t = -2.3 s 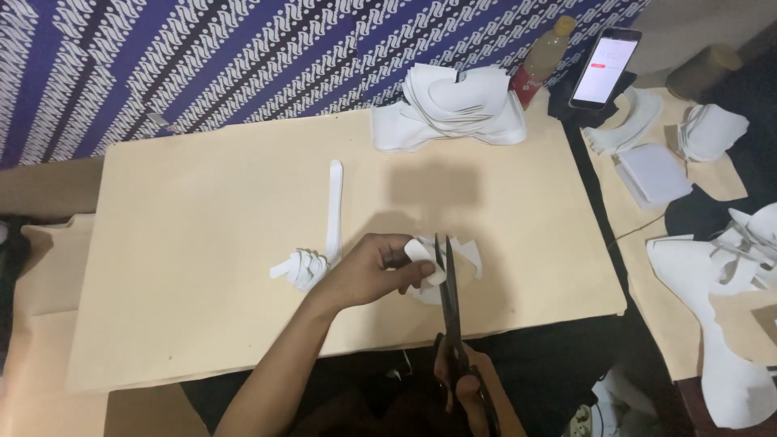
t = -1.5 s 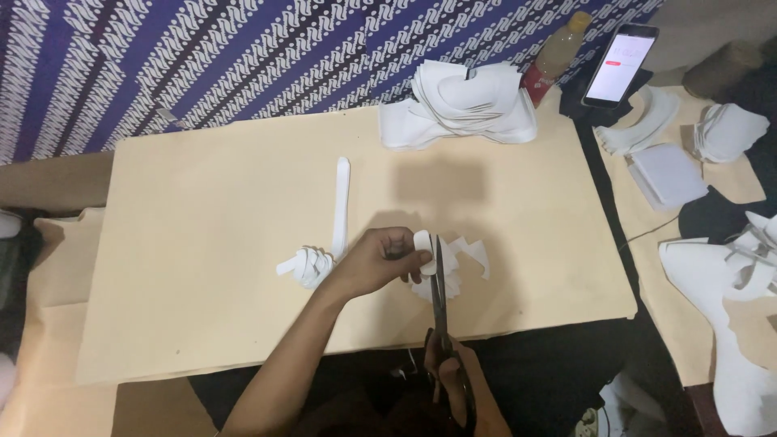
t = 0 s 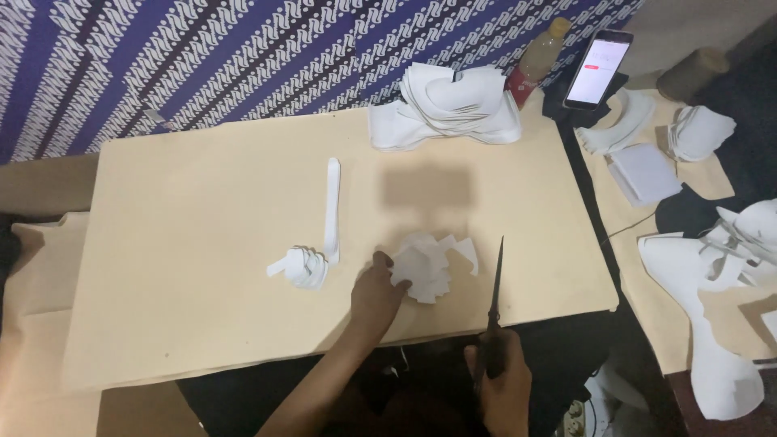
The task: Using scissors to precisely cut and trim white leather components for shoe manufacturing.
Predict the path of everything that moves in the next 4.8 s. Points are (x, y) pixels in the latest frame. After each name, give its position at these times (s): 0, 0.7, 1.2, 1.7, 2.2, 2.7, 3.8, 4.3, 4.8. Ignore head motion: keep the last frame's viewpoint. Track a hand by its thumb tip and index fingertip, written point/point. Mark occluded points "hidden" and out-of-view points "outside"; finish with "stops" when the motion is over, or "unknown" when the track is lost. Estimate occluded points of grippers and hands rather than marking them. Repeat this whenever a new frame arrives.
large black scissors: (494, 322) (471, 300) (451, 325) (438, 342) (438, 349) (440, 352) (447, 340) (449, 341) (454, 340)
irregular white leather piece: (420, 269) (418, 284) (387, 239) (422, 257) (421, 268) (426, 271) (432, 285) (432, 291) (436, 302)
left hand: (407, 282)/(390, 267) (412, 277)/(405, 250) (385, 263)/(376, 227) (419, 284)/(419, 249) (420, 296)/(421, 259) (426, 301)/(427, 266) (433, 312)/(431, 275) (432, 317)/(432, 277) (434, 332)/(436, 284)
right hand: (469, 345)/(482, 336) (421, 326)/(446, 317) (452, 373)/(431, 335) (439, 393)/(417, 352) (421, 366)/(420, 359) (436, 395)/(422, 384) (429, 360)/(430, 366) (427, 362)/(429, 363) (439, 349)/(434, 361)

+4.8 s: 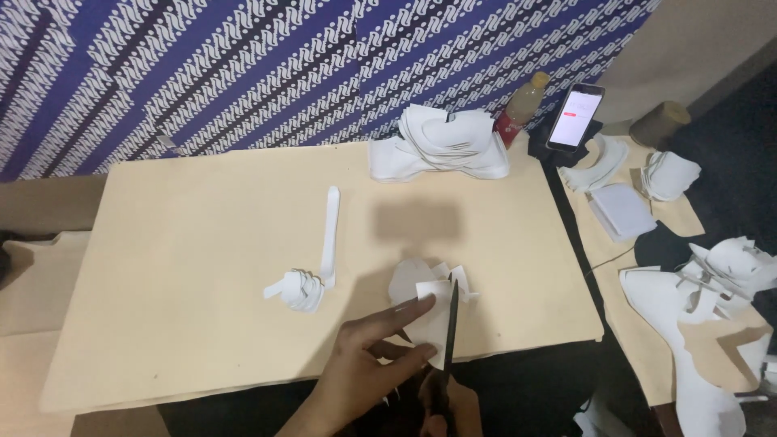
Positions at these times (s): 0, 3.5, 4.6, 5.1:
left hand: (428, 349)/(430, 303) (422, 324)/(421, 291) (433, 315)/(425, 325) (443, 331)/(434, 343)
right hand: (430, 377)/(426, 389) (421, 396)/(423, 401) (416, 415)/(414, 412) unknown

